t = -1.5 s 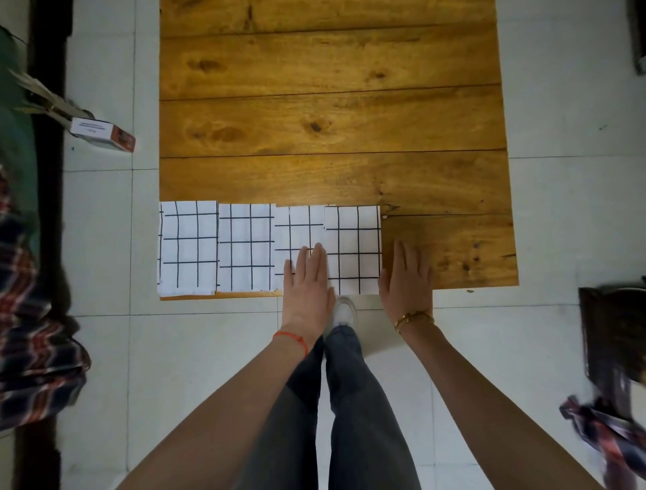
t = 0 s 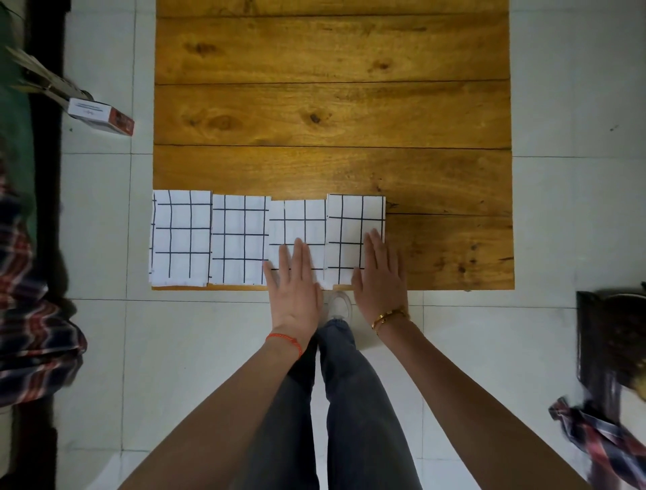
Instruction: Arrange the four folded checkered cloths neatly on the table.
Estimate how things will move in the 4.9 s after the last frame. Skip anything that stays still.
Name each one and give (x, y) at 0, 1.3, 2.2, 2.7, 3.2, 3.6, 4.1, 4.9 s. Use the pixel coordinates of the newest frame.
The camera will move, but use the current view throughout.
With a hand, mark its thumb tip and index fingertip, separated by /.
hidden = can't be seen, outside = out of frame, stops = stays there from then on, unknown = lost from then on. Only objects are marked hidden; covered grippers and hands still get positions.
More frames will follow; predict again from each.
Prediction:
left hand: (317, 278)/(300, 242) (267, 278)/(254, 244) (212, 274)/(199, 239) (195, 275)/(181, 240) (166, 274)/(152, 242) (158, 275)/(140, 243) (159, 276)/(146, 243) (259, 280)/(249, 241)
right hand: (358, 268)/(370, 236) (309, 272)/(321, 241) (260, 266)/(270, 235) (232, 271)/(242, 239) (199, 273)/(207, 239) (237, 264)/(254, 233) (245, 264)/(265, 235) (343, 262)/(362, 237)

